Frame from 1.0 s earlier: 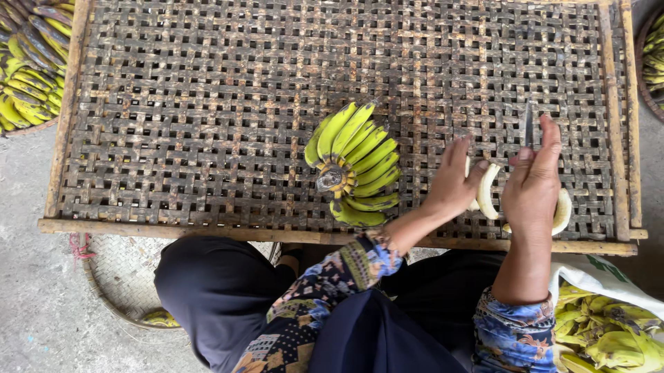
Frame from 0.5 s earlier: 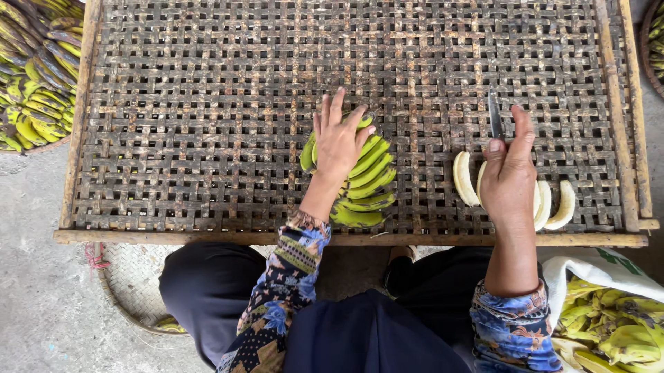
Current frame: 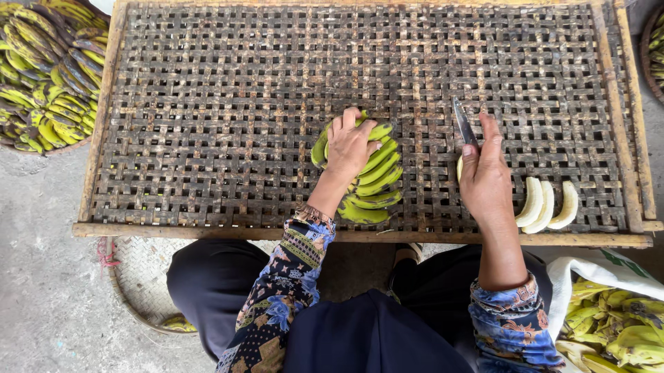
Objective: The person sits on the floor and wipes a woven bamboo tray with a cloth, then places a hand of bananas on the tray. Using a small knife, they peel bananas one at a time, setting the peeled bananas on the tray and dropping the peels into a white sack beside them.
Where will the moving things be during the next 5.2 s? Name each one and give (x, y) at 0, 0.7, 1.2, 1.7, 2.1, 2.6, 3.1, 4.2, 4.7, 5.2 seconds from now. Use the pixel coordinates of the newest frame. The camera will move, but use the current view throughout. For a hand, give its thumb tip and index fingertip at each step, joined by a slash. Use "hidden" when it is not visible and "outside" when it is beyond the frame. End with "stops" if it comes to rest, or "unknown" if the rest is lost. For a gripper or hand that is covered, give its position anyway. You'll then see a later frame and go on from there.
small knife: (466, 128) (388, 168) (372, 182) (383, 173) (387, 167) (447, 174) (376, 197) (495, 175) (486, 197) (478, 219)
small banana: (358, 126) (314, 155) (373, 172) (380, 181) (384, 184) (320, 156) (359, 178) (381, 196) (338, 193) (338, 197)
banana peel: hidden hidden hidden hidden hidden (404, 156) (381, 151) (443, 189) hidden hidden
left hand: (380, 147)/(372, 124) (326, 150)/(303, 137) (369, 182)/(366, 157) (381, 189)/(377, 168) (388, 197)/(386, 172) (308, 163)/(308, 143) (346, 185)/(372, 167) (376, 183)/(383, 164) (317, 165)/(334, 160) (318, 169)/(328, 164)
right hand: (470, 147)/(491, 113) (401, 183)/(406, 152) (384, 194)/(394, 158) (392, 187)/(401, 169) (399, 182)/(406, 177) (456, 155)/(445, 163) (372, 208)/(383, 187) (477, 183)/(480, 177) (663, 315)/outside outside

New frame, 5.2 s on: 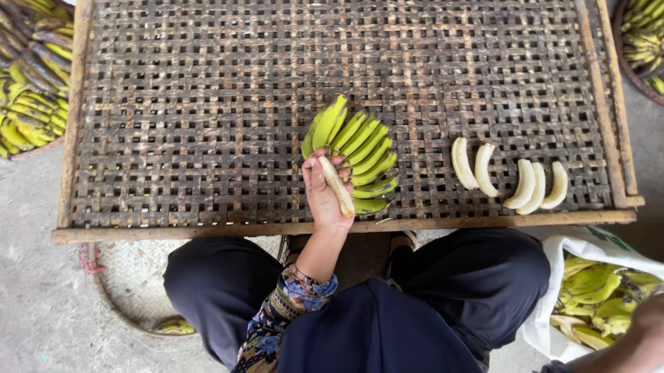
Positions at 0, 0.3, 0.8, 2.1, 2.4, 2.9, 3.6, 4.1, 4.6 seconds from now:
small knife: (475, 201) (470, 214) (365, 234) (386, 177) (463, 115) (469, 123) (432, 134) (378, 172) (369, 180)
small banana: (337, 186) (340, 190) (340, 197) (377, 201) (423, 186) (448, 140) stops
green banana: (328, 122) (328, 122) (328, 122) (328, 122) (328, 122) (328, 122) (280, 155) (366, 169) (375, 171)
left hand: (312, 160)/(321, 154) (316, 166)/(327, 158) (330, 170)/(339, 162) (367, 174)/(384, 165) (411, 155)/(415, 149) (351, 120)/(323, 98) (279, 145)/(273, 144) (373, 180)/(364, 151) (378, 191)/(373, 161)
right hand: outside/(649, 279) (487, 249)/(485, 219) (375, 244)/(370, 215) (399, 188)/(386, 166) (469, 134)/(462, 99) (472, 137)/(487, 104) (438, 148)/(445, 116) (388, 185)/(397, 144) (384, 191)/(394, 165)

